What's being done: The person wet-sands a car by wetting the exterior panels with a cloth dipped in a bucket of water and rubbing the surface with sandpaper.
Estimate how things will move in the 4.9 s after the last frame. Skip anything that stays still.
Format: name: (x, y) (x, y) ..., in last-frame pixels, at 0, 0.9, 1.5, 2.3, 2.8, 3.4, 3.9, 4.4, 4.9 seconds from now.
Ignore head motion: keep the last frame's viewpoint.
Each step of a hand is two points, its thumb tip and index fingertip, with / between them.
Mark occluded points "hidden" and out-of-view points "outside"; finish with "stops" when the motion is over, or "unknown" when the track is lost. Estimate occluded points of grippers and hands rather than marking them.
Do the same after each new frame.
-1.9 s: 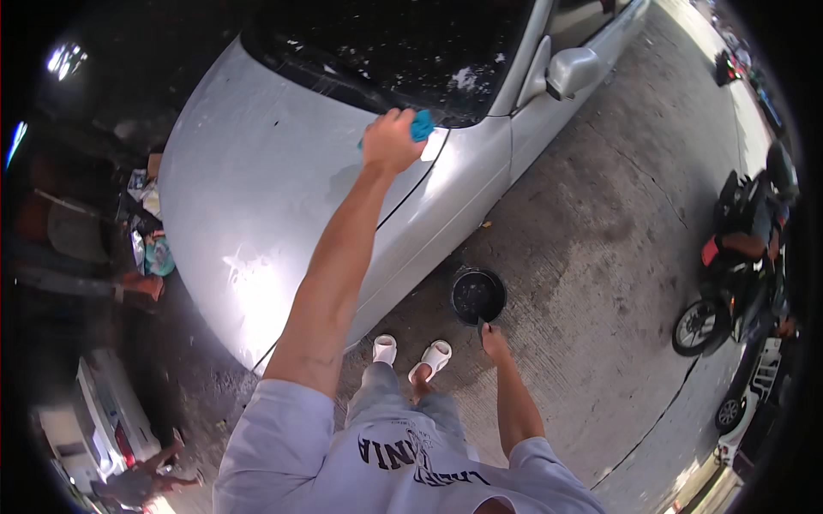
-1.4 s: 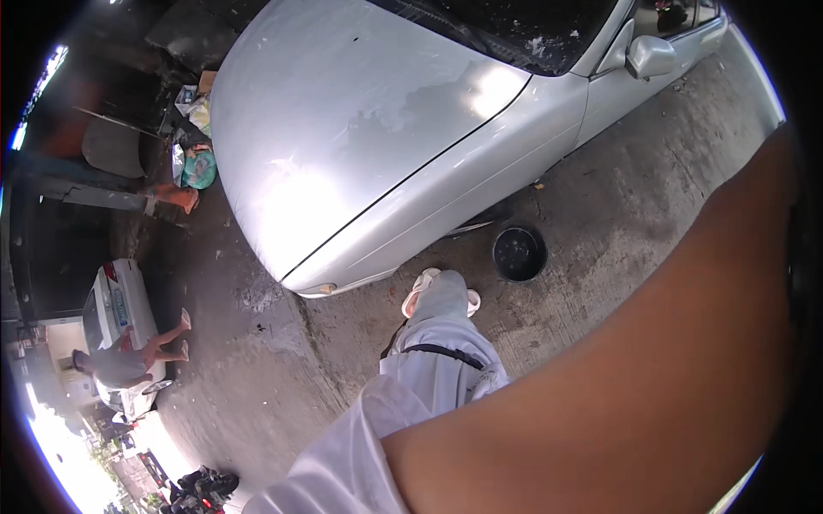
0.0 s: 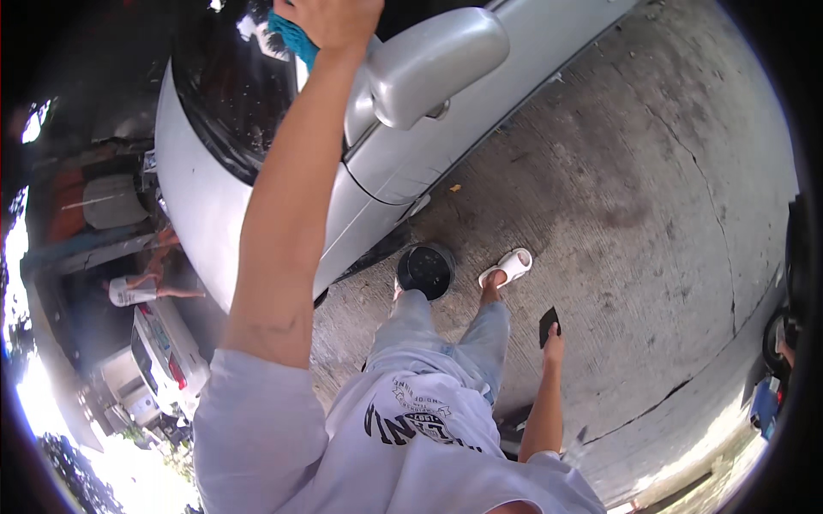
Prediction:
blue cloth: (296, 36) outside (337, 4) (602, 175) (592, 161) outside outside hidden hidden
dark sandpaper piece: (549, 325) (618, 286) (609, 347) (543, 353) (581, 304) (643, 254) (664, 190) (563, 15) (584, 1)
left hand: outside outside outside (598, 179)/(596, 161) (590, 166)/(595, 159) (585, 8)/outside outside unknown
right hand: (556, 327)/(552, 332) (619, 279)/(620, 283) (614, 337)/(611, 342) (549, 345)/(536, 352) (594, 305)/(581, 313) (643, 248)/(638, 254) (664, 186)/(664, 185) (534, 9)/(566, 4) outside

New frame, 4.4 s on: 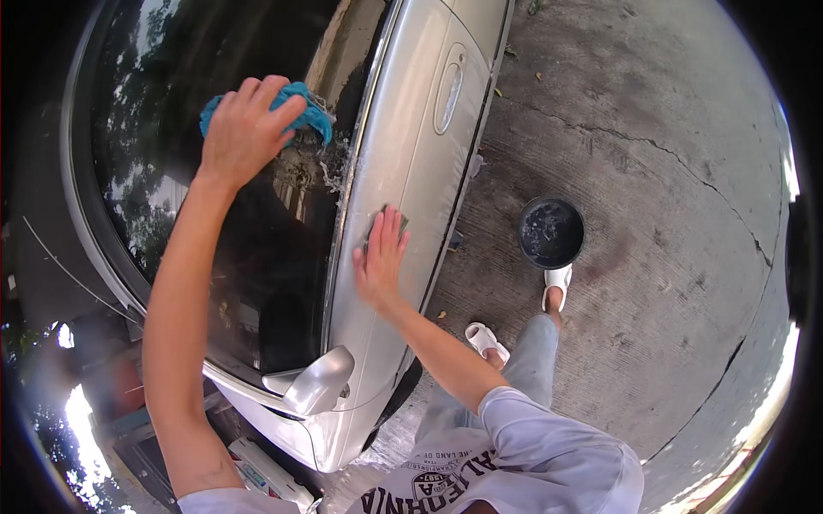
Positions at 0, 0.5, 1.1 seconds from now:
blue cloth: (276, 109) (144, 142) hidden
dark sandpaper piece: (386, 229) (392, 198) (384, 242)
left hand: (286, 125)/(295, 102) (168, 96)/(150, 79) (164, 117)/(152, 92)
right hand: (359, 250)/(383, 213) (365, 207)/(391, 170) (360, 247)/(380, 206)

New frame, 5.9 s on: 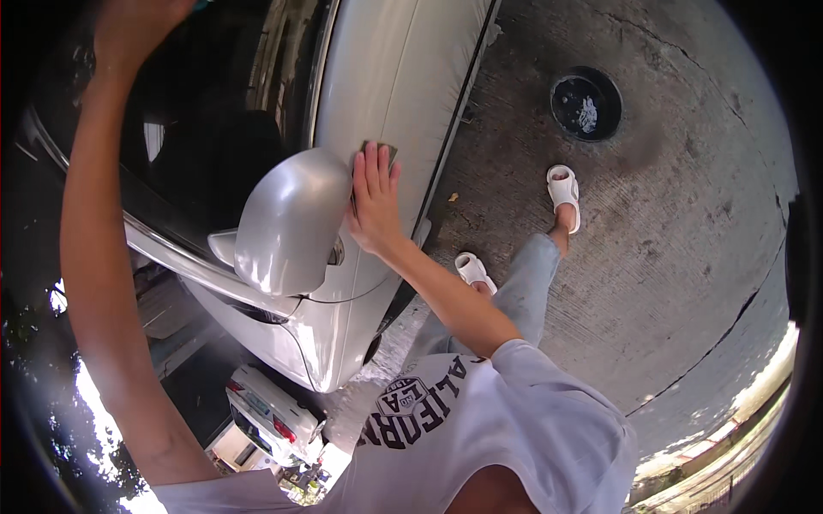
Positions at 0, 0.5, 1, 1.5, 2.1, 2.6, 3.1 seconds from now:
blue cloth: (199, 5) (159, 215) (130, 206) (211, 265) (124, 200) (122, 198) (117, 187)
dark sandpaper piece: (377, 159) (357, 240) (344, 253) (351, 240) (348, 244) (347, 264) (349, 268)
left hand: outside (165, 212)/(154, 210) (133, 195)/(122, 182) (238, 261)/(230, 265) (134, 171)/(113, 182) (118, 168)/(98, 179) (118, 164)/(98, 179)
right hand: (342, 198)/(360, 152) (338, 255)/(342, 224) (324, 281)/(324, 250) (324, 267)/(334, 232) (319, 272)/(328, 243) (320, 289)/(331, 260) (325, 292)/(330, 262)

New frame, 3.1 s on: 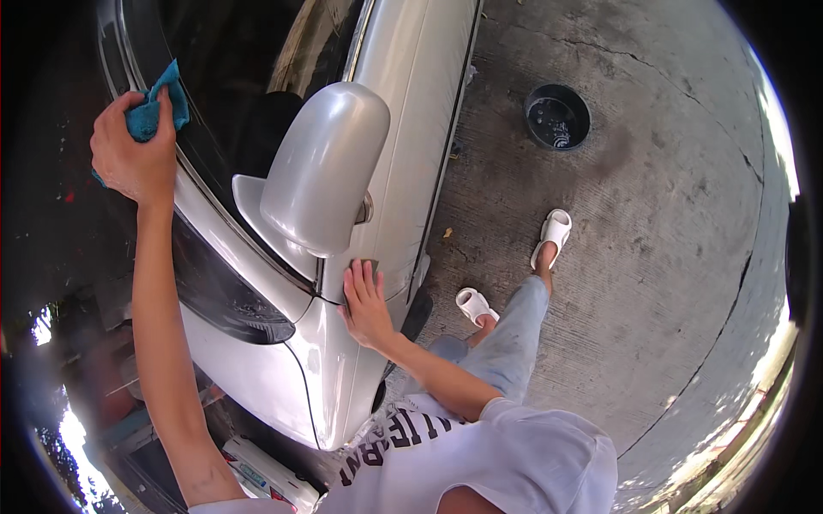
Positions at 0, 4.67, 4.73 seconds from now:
blue cloth: (152, 116) (110, 132) (114, 122)
dark sandpaper piece: (364, 276) (384, 208) (377, 284)
left hand: (162, 92)/(139, 98) (118, 124)/(99, 110) (114, 121)/(95, 116)
right hand: (338, 307)/(345, 269) (371, 250)/(393, 214) (352, 287)/(371, 247)

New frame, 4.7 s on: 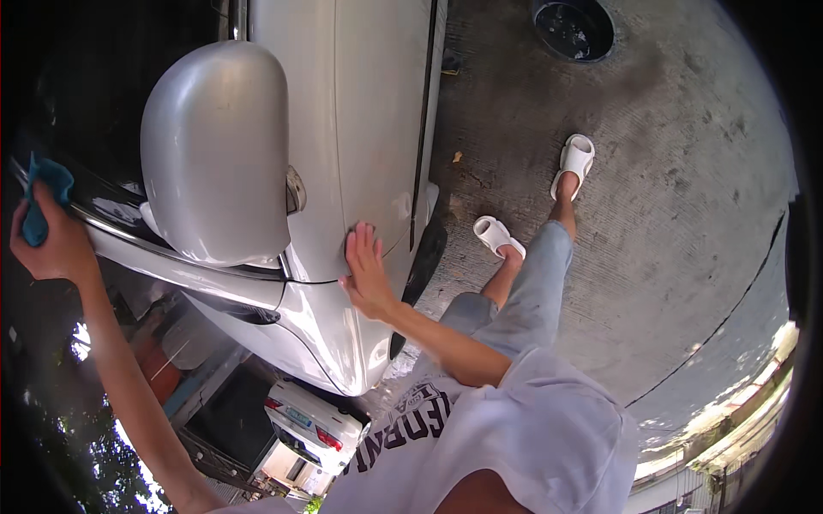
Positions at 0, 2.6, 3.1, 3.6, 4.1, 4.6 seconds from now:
blue cloth: (42, 195) hidden hidden (30, 205) (37, 225) (45, 223)
dark sandpaper piece: (359, 244) (385, 42) (386, 33) (414, 25) (404, 112) (362, 159)
right hand: (332, 251)/(343, 203) (366, 56)/(387, 10) (357, 97)/(378, 49) (401, 36)/(416, 23) (394, 118)/(409, 96) (341, 189)/(360, 140)

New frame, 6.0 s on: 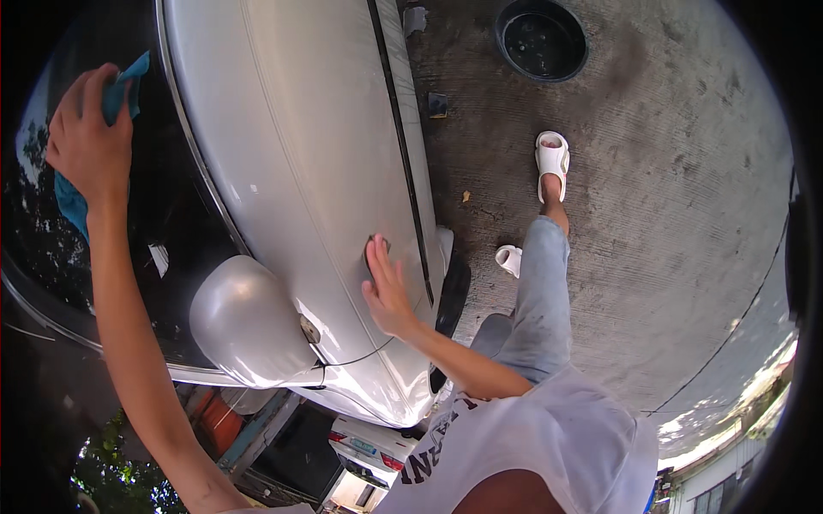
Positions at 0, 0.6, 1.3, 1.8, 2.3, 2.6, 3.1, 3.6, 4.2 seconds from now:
blue cloth: (98, 141) (154, 104) (155, 105) (150, 107) (163, 108) (170, 80) (138, 12) (147, 14) (149, 14)
dark sandpaper piece: (374, 253) (372, 91) (359, 220) (344, 240) (330, 183) outside outside (381, 91) (302, 89)
left hand: (117, 85)/(107, 69) (190, 27)/(172, 19) (195, 30)/(180, 23) (190, 20)/(179, 15) (205, 35)/(197, 23) (234, 23)/(224, 17) outside outside outside
right hand: (360, 280)/(370, 242) (357, 100)/(375, 70) (337, 252)/(352, 204) (326, 279)/(332, 231) (313, 219)/(325, 159) (299, 33)/outside outside (375, 85)/(386, 70) (292, 97)/(318, 61)

